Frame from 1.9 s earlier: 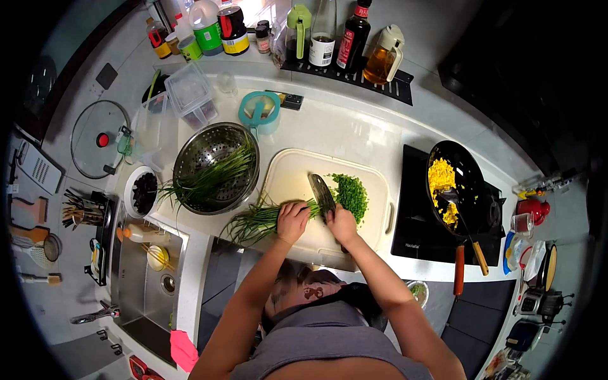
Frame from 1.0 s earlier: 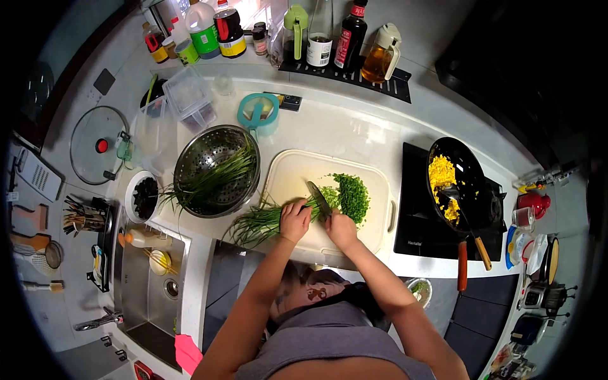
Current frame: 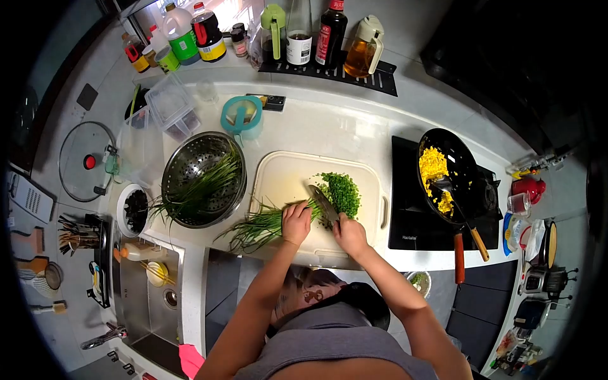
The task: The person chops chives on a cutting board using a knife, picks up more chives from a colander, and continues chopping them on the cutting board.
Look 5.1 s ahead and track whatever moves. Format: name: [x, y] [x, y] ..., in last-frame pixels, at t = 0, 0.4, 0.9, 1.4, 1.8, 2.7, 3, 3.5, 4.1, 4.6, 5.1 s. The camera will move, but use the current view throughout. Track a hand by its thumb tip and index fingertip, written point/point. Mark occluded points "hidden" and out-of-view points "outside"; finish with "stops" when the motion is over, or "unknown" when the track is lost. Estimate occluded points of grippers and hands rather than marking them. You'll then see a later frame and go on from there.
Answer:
kitchen knife: [325, 206] [312, 195] [320, 208] [318, 194] [311, 201] [308, 195] [316, 200] [307, 195] [309, 205] [325, 197] [338, 201]
right hand: [336, 223]/[341, 222] [323, 216]/[328, 215] [332, 225]/[337, 223] [326, 210]/[332, 211] [324, 220]/[329, 220] [319, 215]/[324, 215] [326, 218]/[332, 218] [318, 215]/[324, 215] [321, 224]/[326, 222] [332, 215]/[338, 215] [345, 218]/[351, 218]

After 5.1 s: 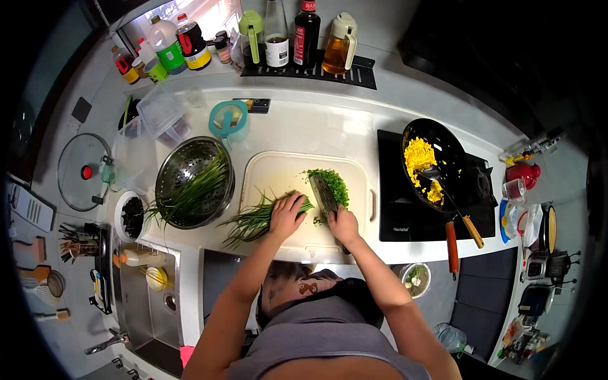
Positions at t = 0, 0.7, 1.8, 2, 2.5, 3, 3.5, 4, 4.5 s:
kitchen knife: [324, 197] [306, 193] [312, 189] [311, 198] [307, 190] [310, 205] [308, 195] [302, 191] [305, 205]
right hand: [331, 213]/[338, 213] [314, 211]/[321, 211] [317, 206]/[323, 207] [320, 216]/[327, 215] [313, 208]/[319, 210] [320, 220]/[326, 220] [316, 212]/[323, 212] [311, 209]/[317, 210] [315, 220]/[321, 221]

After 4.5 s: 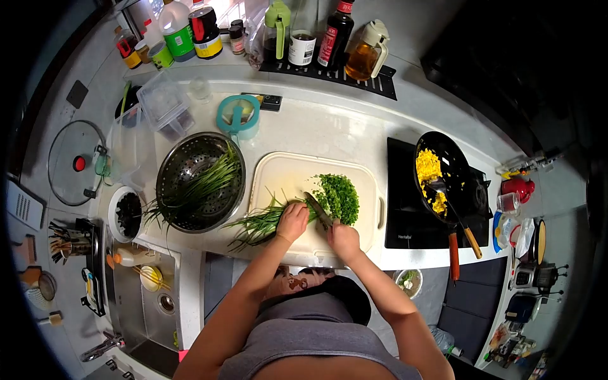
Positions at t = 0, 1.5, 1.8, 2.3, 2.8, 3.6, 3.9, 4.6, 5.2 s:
kitchen knife: [320, 211] [316, 212] [311, 198] [314, 211] [313, 204] [313, 205] [309, 210] stops
right hand: [329, 227]/[336, 228] [326, 228]/[332, 228] [319, 216]/[324, 218] [323, 230]/[329, 230] [322, 222]/[328, 224] [322, 223]/[329, 225] [318, 227]/[325, 227] [323, 231]/[330, 231] [323, 229]/[330, 229]

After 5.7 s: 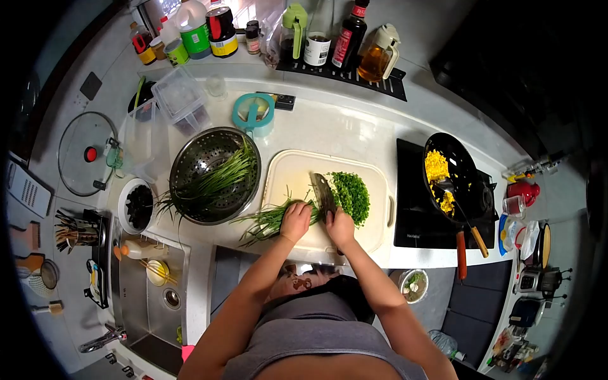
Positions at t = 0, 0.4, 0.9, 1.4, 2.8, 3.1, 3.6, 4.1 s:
kitchen knife: [325, 195] [323, 212] [326, 203] [317, 203] [345, 199] stops
bunch of green chives: [279, 219] [279, 220] [279, 220] [278, 219] [291, 213] [297, 210] stops
left hand: [311, 212]/[310, 210] [310, 212]/[308, 210] [309, 213]/[308, 211] [309, 213]/[308, 212] [324, 213]/[324, 207] [312, 190]/[316, 184] [316, 219]/[314, 207] [321, 219]/[315, 197]
right hand: [328, 212]/[335, 214] [334, 229]/[340, 229] [332, 219]/[338, 221] [324, 222]/[330, 223] [349, 215]/[354, 219] stops

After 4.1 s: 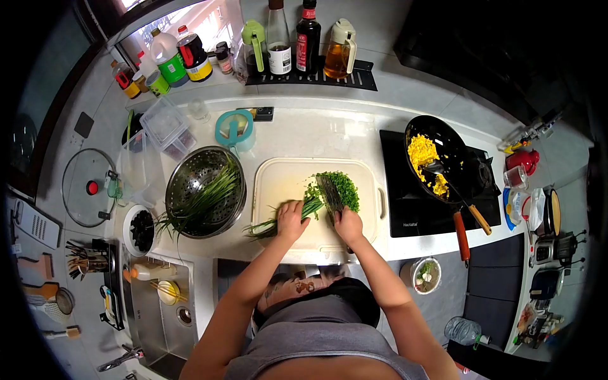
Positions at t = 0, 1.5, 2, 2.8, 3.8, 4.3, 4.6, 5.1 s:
kitchen knife: [331, 197] [306, 202] [334, 203] [325, 203] [317, 202] [314, 192] [316, 203] [314, 192]
bunch of green chives: [287, 218] [264, 213] [295, 207] [289, 216] [286, 216] stops
left hand: [310, 220]/[302, 200] [276, 207]/[274, 199] [309, 200]/[306, 190] [308, 217]/[308, 207] stops
right hand: [337, 213]/[343, 215] [315, 219]/[321, 217] [342, 220]/[348, 220] [333, 221]/[339, 222] [328, 217]/[335, 217] [320, 208]/[327, 210] [327, 219]/[334, 219] [320, 207]/[327, 208]

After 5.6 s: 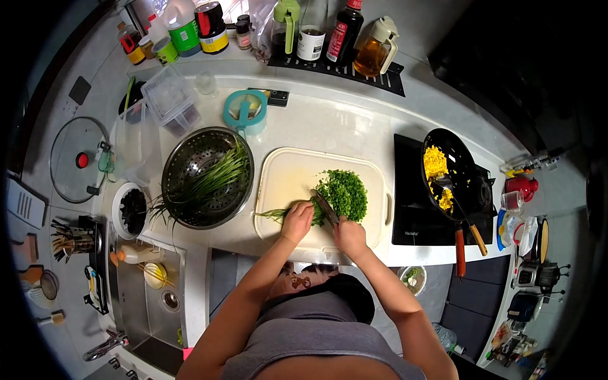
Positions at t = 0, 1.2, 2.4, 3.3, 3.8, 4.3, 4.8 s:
kitchen knife: [327, 209] [329, 197] [322, 210] [317, 205] [323, 213] [324, 196] [320, 212]
right hand: [336, 226]/[342, 225] [333, 212]/[339, 215] [332, 227]/[338, 226] [328, 222]/[335, 224] [334, 229]/[340, 229] [328, 213]/[335, 216] [330, 228]/[338, 228]

